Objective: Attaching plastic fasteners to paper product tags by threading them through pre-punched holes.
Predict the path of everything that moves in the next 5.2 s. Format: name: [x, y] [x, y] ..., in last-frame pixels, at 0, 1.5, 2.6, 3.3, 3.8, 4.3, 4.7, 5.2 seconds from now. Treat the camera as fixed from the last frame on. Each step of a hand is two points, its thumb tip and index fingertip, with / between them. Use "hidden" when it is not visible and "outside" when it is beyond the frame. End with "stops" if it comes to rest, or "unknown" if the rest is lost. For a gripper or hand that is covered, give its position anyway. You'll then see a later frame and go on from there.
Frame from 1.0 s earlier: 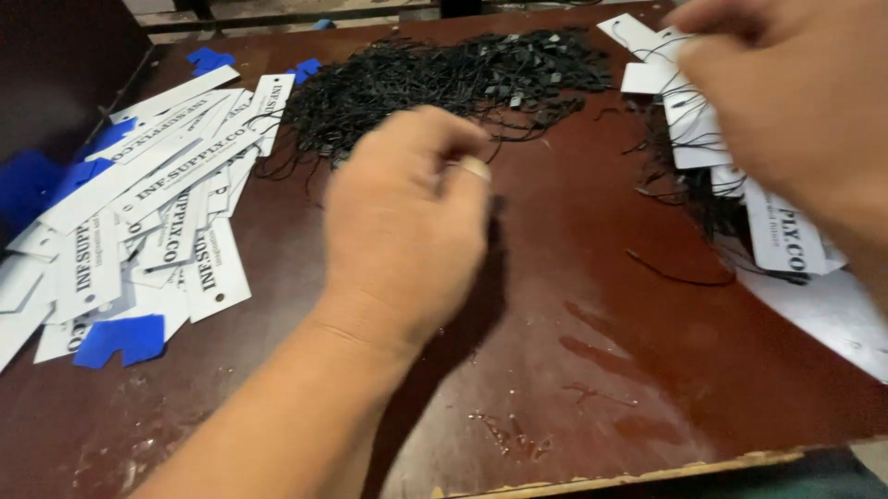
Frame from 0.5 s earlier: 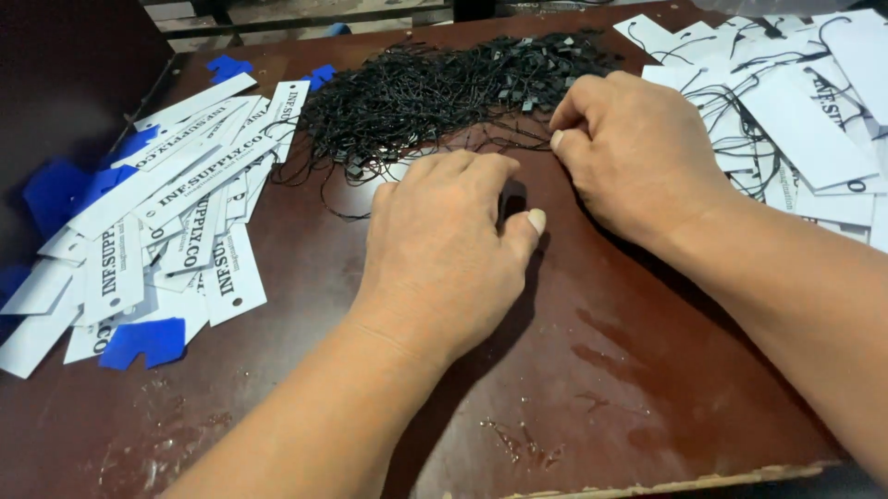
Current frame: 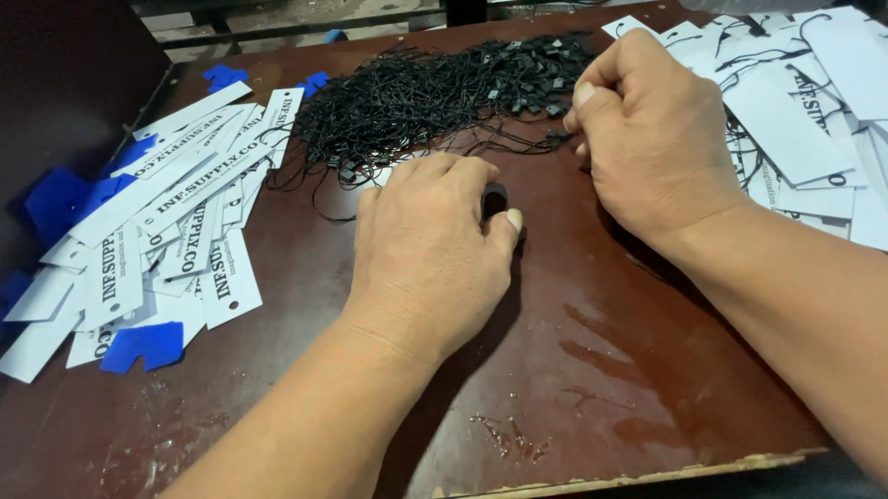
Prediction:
black string fastener: [544, 140] hidden hidden [506, 135] [496, 125] [501, 130] [499, 127] [516, 135]
white paper product tag: [143, 193] [143, 193] [143, 193] [143, 193] [143, 193] [143, 193] [143, 193] [166, 175]
left hand: [505, 215]/[491, 200] [516, 144]/[513, 151] [503, 124]/[513, 126] [498, 157]/[514, 123] [493, 146]/[492, 93] [495, 157]/[504, 98] [495, 146]/[501, 94] [243, 143]/[226, 122]
right hand: [600, 96]/[586, 105] [543, 162]/[518, 155] [670, 26]/[629, 51] [533, 133]/[504, 104] [518, 157]/[509, 160] [524, 170]/[510, 162] [517, 155]/[517, 164] [547, 120]/[551, 146]

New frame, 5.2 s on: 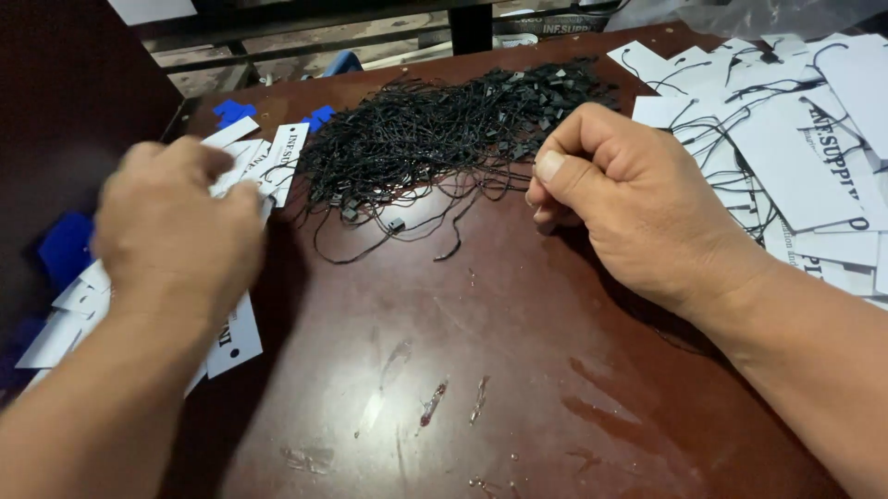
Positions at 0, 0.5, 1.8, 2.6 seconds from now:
white paper product tag: [174, 212] [194, 196] [528, 243] [525, 247]
left hand: [246, 183]/[229, 162] [203, 188]/[158, 197] [534, 196]/[548, 184] [540, 207]/[558, 166]

